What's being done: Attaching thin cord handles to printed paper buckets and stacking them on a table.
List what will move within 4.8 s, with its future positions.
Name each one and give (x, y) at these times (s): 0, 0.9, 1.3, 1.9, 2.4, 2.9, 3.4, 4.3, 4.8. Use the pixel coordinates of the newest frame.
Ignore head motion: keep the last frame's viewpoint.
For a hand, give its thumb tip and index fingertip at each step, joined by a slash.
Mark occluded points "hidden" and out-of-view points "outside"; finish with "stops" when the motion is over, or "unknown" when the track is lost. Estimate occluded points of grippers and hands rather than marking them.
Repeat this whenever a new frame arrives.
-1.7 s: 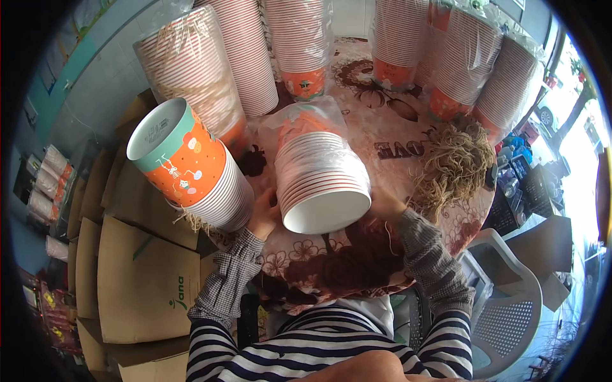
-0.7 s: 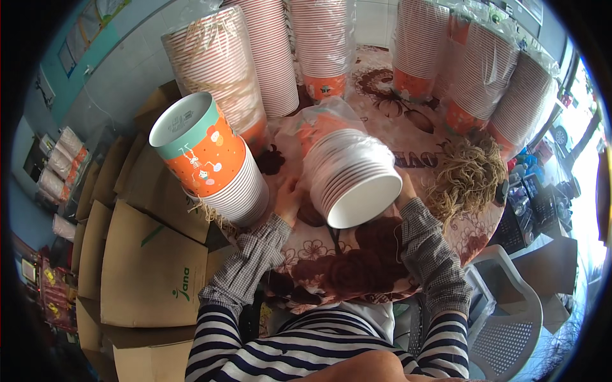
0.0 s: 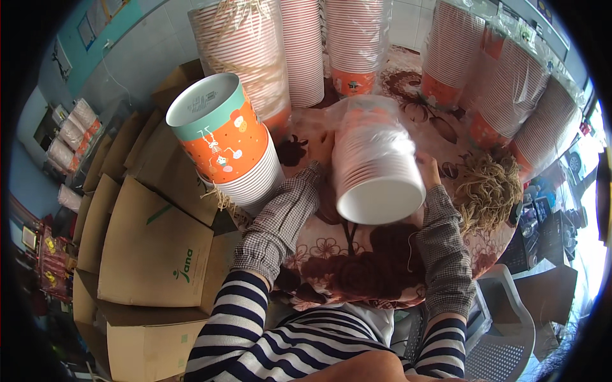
stack of paper buckets in a clear plastic sleeve: (375, 162) (380, 161) (382, 159) (391, 158) (395, 143) (398, 122) (382, 115) (386, 103) (386, 103)
left hand: (337, 135)/(335, 132) (353, 172)/(348, 166) (340, 135)/(337, 132) (356, 175)/(367, 170) (355, 142)/(380, 145) (351, 128)/(353, 124) (352, 139)/(344, 137) (360, 146)/(353, 136) (366, 151)/(364, 147)
right hand: (409, 159)/(409, 154) (421, 173)/(425, 154) (425, 172)/(427, 157) (424, 175)/(427, 166) (420, 183)/(432, 159) (407, 144)/(423, 126) (411, 152)/(418, 152) (397, 165)/(421, 136) (410, 166)/(417, 142)

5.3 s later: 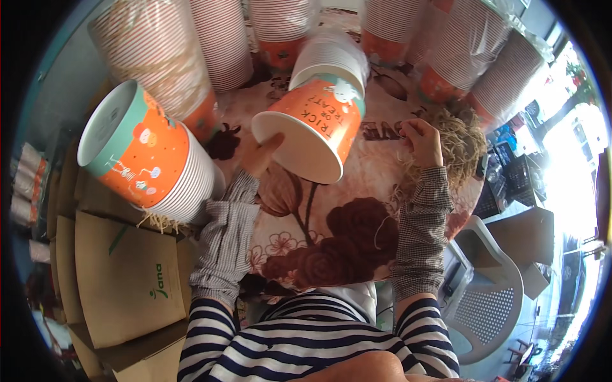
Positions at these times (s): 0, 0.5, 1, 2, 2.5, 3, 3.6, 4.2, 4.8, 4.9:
orange trick-or-treat paper bucket: (314, 126) (307, 120) (286, 121) (286, 121) (286, 121) (286, 121) (280, 120) (284, 115) (301, 123) (302, 122)
thin tan cord: (407, 153) (404, 171) (354, 178) (337, 176) (329, 173) (330, 169) (336, 162) (336, 146) (354, 136) (349, 137)
left hand: (283, 133)/(284, 124) (275, 131)/(261, 114) (338, 156)/(350, 163) (337, 177)/(339, 181) (331, 166)/(331, 167) (324, 157)/(322, 169) (330, 163)/(318, 148) (296, 142)/(299, 128) (291, 145)/(298, 145) (290, 143)/(297, 145)
right hand: (408, 126)/(405, 127) (391, 151)/(396, 149) (352, 166)/(352, 166) (341, 179)/(339, 176) (336, 170)/(333, 169) (339, 166)/(337, 167) (340, 157)/(340, 154) (340, 151)/(338, 147) (359, 140)/(360, 135) (348, 147)/(350, 141)

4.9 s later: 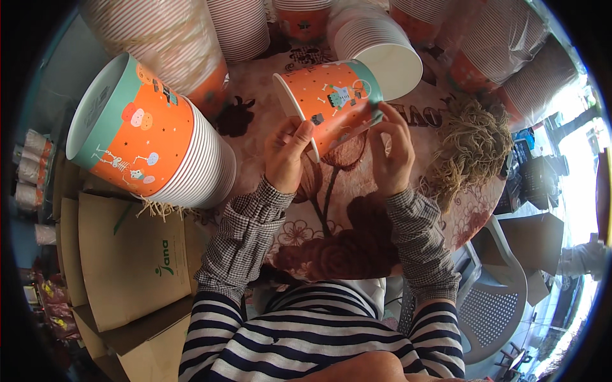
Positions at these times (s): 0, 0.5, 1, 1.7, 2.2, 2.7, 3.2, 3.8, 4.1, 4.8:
orange trick-or-treat paper bucket: (330, 103) (330, 97) (332, 97) (333, 99) (329, 99) (287, 128) (287, 117) (283, 123) (297, 121) (293, 122)
thin tan cord: (377, 120) (383, 142) (386, 144) (392, 144) (392, 143) (383, 135) (382, 145) (349, 145) stops
left hand: (309, 123)/(316, 126) (314, 125)/(321, 128) (313, 123)/(320, 128) (332, 132)/(334, 127) (335, 139)/(336, 136) (365, 165)/(365, 159) (343, 132)/(342, 131) (341, 136)/(345, 133) (349, 147)/(351, 148) (347, 140)/(348, 138)
right hand: (374, 131)/(377, 125) (332, 162)/(333, 155) (333, 164)/(333, 157) (346, 144)/(347, 142) (339, 149)/(347, 138) (341, 153)/(339, 134) (351, 153)/(347, 144) (358, 147)/(355, 138) stops

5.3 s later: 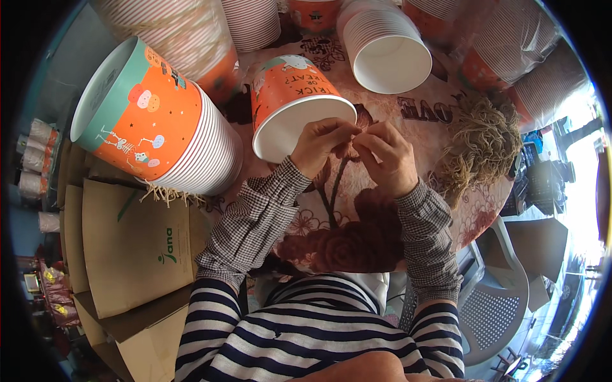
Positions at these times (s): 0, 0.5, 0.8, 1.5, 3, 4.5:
left hand: (349, 124)/(356, 132) (359, 139)/(362, 144) (356, 133)/(358, 136) (354, 140)/(354, 132) (351, 127)/(354, 132) (341, 123)/(341, 126)
right hand: (362, 144)/(362, 137) (363, 137)/(362, 131) (362, 136)/(362, 136) (363, 138)/(364, 135) (362, 133)/(365, 136) (368, 130)/(364, 137)

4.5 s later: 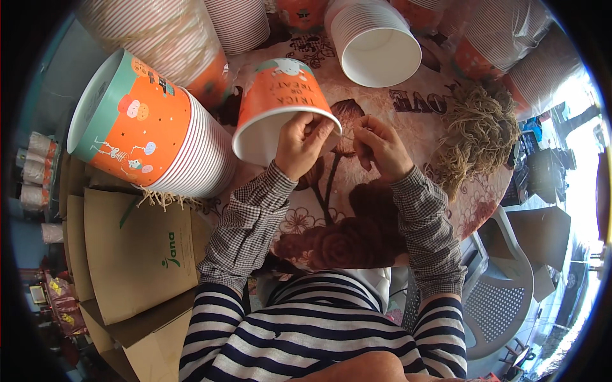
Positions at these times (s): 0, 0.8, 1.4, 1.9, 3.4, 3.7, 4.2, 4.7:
orange trick-or-treat paper bucket: (285, 109) (298, 111) (299, 110) (279, 107) (314, 73) (311, 73) (304, 79) (304, 79)
thin tan cord: (347, 136) (350, 141) (361, 133) (366, 129) (335, 158) (328, 159) (364, 144) (321, 117)
left hand: (331, 119)/(332, 122) (350, 145)/(353, 132) (347, 138)/(348, 134) (361, 144)/(351, 118) (336, 124)/(339, 122) (325, 116)/(334, 127) (345, 131)/(365, 154) (346, 134)/(350, 144)
right hand: (359, 125)/(356, 132) (355, 140)/(355, 137) (370, 139)/(372, 141) (378, 126)/(376, 130) (341, 197)/(336, 199) (341, 199)/(336, 200) (395, 114)/(383, 118) (357, 139)/(352, 136)

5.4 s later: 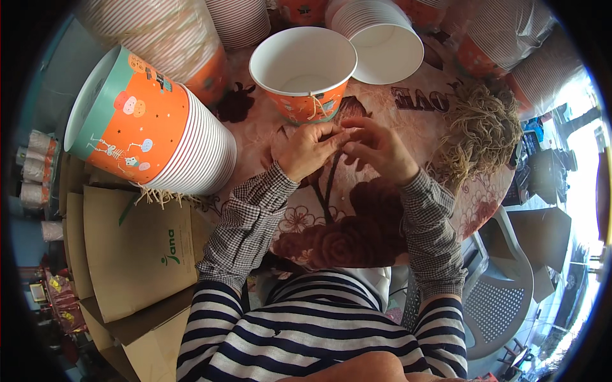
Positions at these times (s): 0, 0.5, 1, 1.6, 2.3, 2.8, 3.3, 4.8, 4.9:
orange trick-or-treat paper bucket: (304, 75) (304, 75) (304, 75) (304, 75) (304, 75) (304, 75) (304, 75) (316, 89) (310, 89)
thin tan cord: (324, 114) (342, 136) (336, 127) (337, 133) (343, 135) (343, 134) (332, 123) (368, 116) (365, 117)
left hand: (349, 134)/(348, 140) (338, 116)/(341, 143) (350, 130)/(340, 138) (347, 130)/(339, 136) (345, 127)/(341, 140) (335, 114)/(340, 144) (346, 133)/(345, 138) (274, 114)/(292, 69) (258, 112)/(276, 78)
right hand: (353, 140)/(350, 130) (362, 132)/(359, 132) (352, 142)/(347, 142) (355, 137)/(355, 137) (354, 139)/(356, 136) (356, 139)/(357, 135) (353, 139)/(355, 134) (389, 111)/(386, 114) (386, 112)/(382, 115)

